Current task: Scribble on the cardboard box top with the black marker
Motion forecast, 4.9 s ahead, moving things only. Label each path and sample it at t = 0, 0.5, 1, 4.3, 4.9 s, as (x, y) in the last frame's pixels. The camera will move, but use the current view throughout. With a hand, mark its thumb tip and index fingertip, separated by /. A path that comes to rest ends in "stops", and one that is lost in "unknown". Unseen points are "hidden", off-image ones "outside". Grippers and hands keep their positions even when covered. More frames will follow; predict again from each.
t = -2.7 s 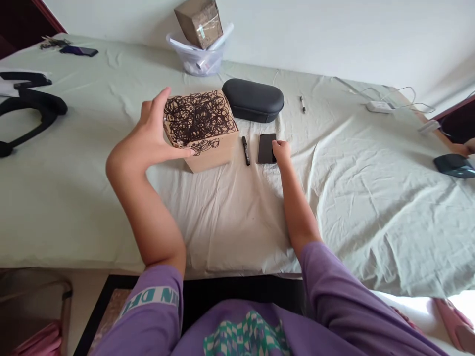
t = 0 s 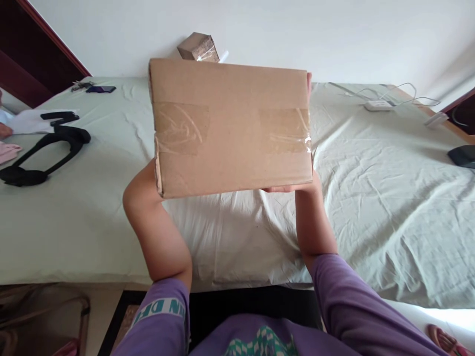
scribbled cardboard box: hidden hidden (232, 135) (224, 152) (224, 162)

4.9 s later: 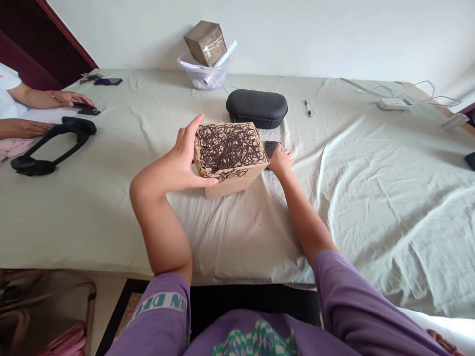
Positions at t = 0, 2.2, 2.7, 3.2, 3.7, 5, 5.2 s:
scribbled cardboard box: (230, 158) (232, 160) (232, 167) (232, 181) (232, 180) (200, 157) (200, 157)
black marker: hidden hidden (300, 145) (262, 185) (265, 177) (252, 162) (279, 158)
black marker cap: hidden hidden (274, 133) hidden hidden (229, 152) (214, 148)
left hand: (216, 184)/(202, 114) (218, 182)/(208, 123) (219, 175)/(203, 128) (215, 164)/(207, 136) (216, 163)/(205, 136) (226, 149)/(225, 142) (219, 144)/(223, 146)
right hand: (263, 156)/(279, 145) (264, 154)/(261, 157) (285, 127)/(269, 129) (239, 172)/(235, 173) (242, 169)/(240, 175) (232, 162)/(233, 149) (264, 151)/(254, 144)

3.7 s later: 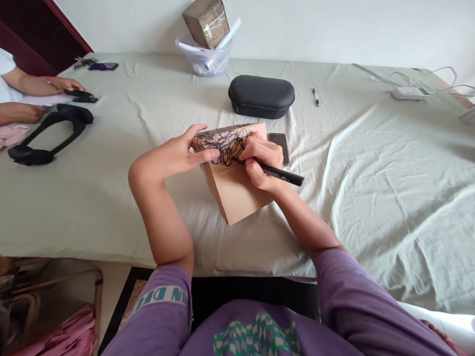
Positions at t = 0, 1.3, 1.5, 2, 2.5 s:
scribbled cardboard box: (235, 173) (200, 146) stops
black marker: (270, 170) (257, 152) (290, 147) (276, 152) (273, 147)
black marker cap: hidden (232, 142) (216, 137) (227, 148) (236, 139)
left hand: (218, 154)/(206, 126) (229, 138)/(228, 130) (222, 132)/(226, 134) (235, 151)/(232, 145) (231, 148)/(228, 127)
right hand: (246, 160)/(243, 167) (235, 153)/(236, 138) (273, 140)/(261, 131) (271, 139)/(265, 144) (266, 130)/(265, 137)

